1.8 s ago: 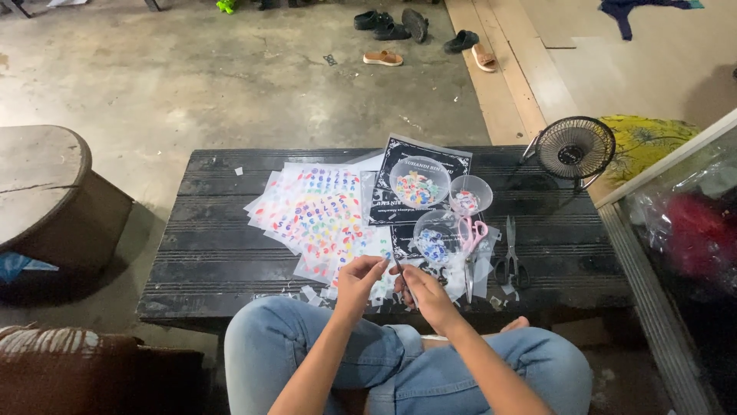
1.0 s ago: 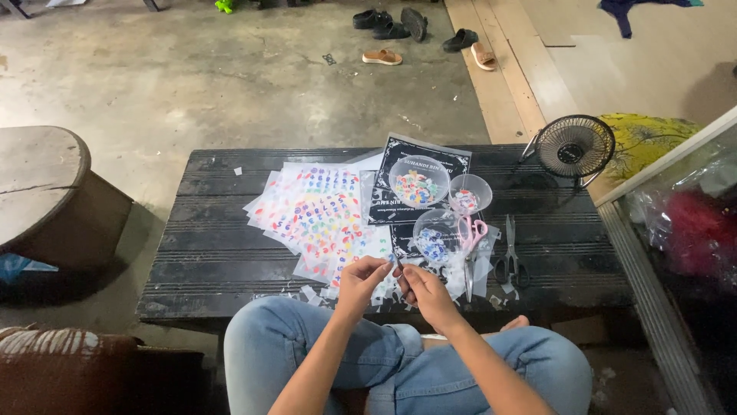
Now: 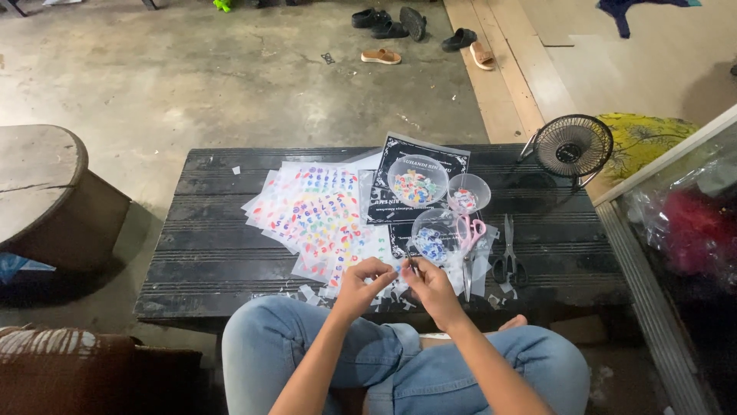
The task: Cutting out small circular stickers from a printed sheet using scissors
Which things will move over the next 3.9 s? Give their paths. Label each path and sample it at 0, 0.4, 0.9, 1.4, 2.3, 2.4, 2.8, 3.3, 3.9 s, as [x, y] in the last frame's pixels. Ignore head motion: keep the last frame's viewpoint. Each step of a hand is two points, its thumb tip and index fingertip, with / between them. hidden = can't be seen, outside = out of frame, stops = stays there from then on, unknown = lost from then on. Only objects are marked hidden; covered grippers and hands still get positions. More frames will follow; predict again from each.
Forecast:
small dark thread snips: [416, 271] [411, 278] [410, 269] [400, 273] [399, 269] [399, 269] [398, 268] [405, 268] [411, 270]
small blue sticker piece: [397, 269] [399, 275] [401, 270] [381, 255] [390, 258] [390, 259] [389, 258] [394, 262] [399, 270]
left hand: [393, 275]/[395, 274] [392, 274]/[394, 275] [395, 271]/[396, 271] [378, 256]/[380, 259] [384, 263]/[386, 264] [385, 263]/[387, 264] [384, 262]/[385, 265] [385, 268]/[387, 271] [392, 271]/[395, 276]
right hand: [403, 268]/[399, 269] [397, 282]/[393, 280] [399, 276]/[396, 274] [404, 271]/[390, 270] [405, 272]/[391, 273] [405, 272]/[391, 273] [404, 271]/[391, 276] [408, 266]/[397, 273] [398, 277]/[400, 279]

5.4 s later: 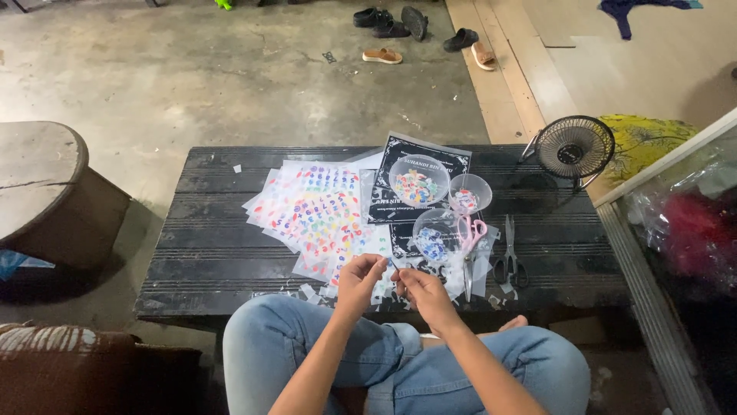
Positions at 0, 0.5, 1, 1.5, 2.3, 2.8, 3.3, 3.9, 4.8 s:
small blue sticker piece: [388, 259] [389, 260] [392, 259] [392, 261] [394, 262] [395, 267] [398, 271] [400, 273] [391, 260]
left hand: [384, 263]/[387, 265] [383, 263]/[387, 264] [386, 265]/[389, 267] [387, 267]/[390, 268] [387, 267]/[391, 269] [390, 272]/[394, 272] [390, 276]/[393, 279] [395, 273]/[397, 272] [387, 265]/[387, 265]

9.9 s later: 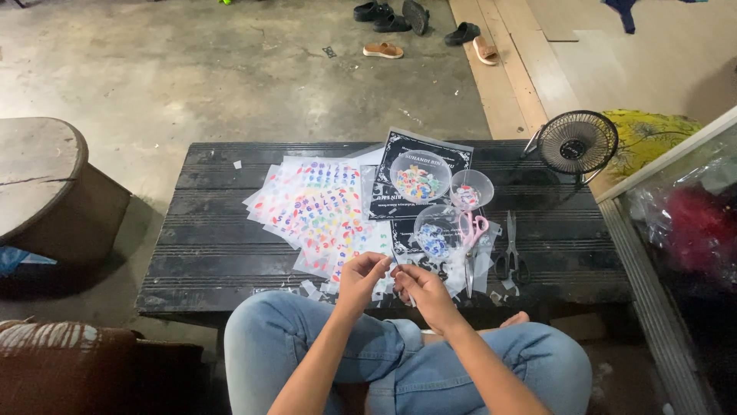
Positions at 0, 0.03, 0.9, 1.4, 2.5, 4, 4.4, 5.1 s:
small blue sticker piece: [391, 259] [391, 259] [392, 260] [393, 260] [403, 269] [396, 262] stops
left hand: [387, 261]/[390, 261] [386, 261]/[388, 260] [387, 262]/[389, 261] [387, 263]/[390, 262] [398, 269]/[400, 273] [389, 265]/[389, 267] stops
right hand: [400, 273]/[390, 272] [400, 273]/[390, 272] [400, 273]/[389, 273] [402, 272]/[389, 275] [402, 275]/[401, 276] [414, 261]/[399, 268] [404, 265]/[395, 286] [403, 267]/[397, 286]

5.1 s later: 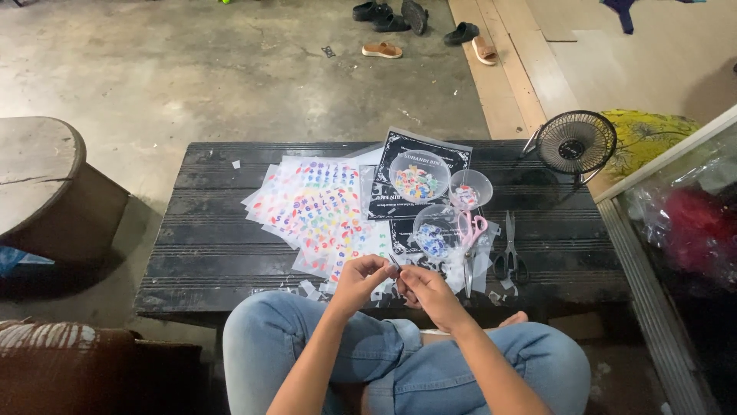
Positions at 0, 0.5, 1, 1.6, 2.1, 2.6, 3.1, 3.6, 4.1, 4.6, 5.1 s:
right hand: [403, 266]/[397, 286] [405, 273]/[388, 274] [411, 267]/[400, 279] [400, 280]/[398, 282] [402, 274]/[402, 280] [408, 269]/[397, 267] [405, 271]/[391, 274] [404, 269]/[391, 273] [405, 269]/[392, 274] [406, 268]/[396, 280] [404, 269]/[396, 282]

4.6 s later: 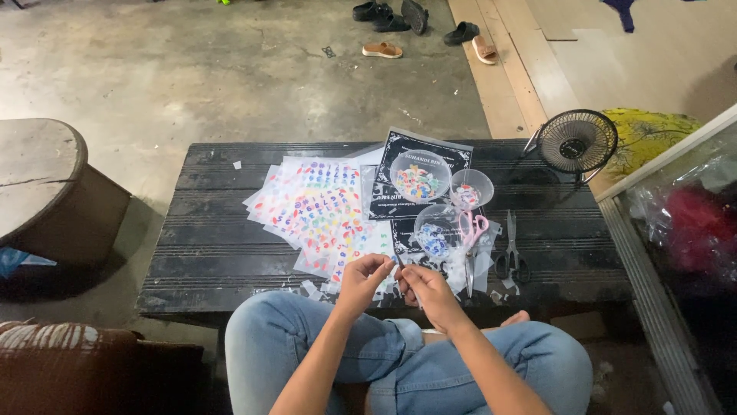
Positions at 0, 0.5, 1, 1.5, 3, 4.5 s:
right hand: [407, 268]/[397, 280] [405, 269]/[397, 283] [413, 271]/[411, 288] [414, 279]/[402, 278] [417, 281]/[405, 275] [418, 281]/[406, 273]

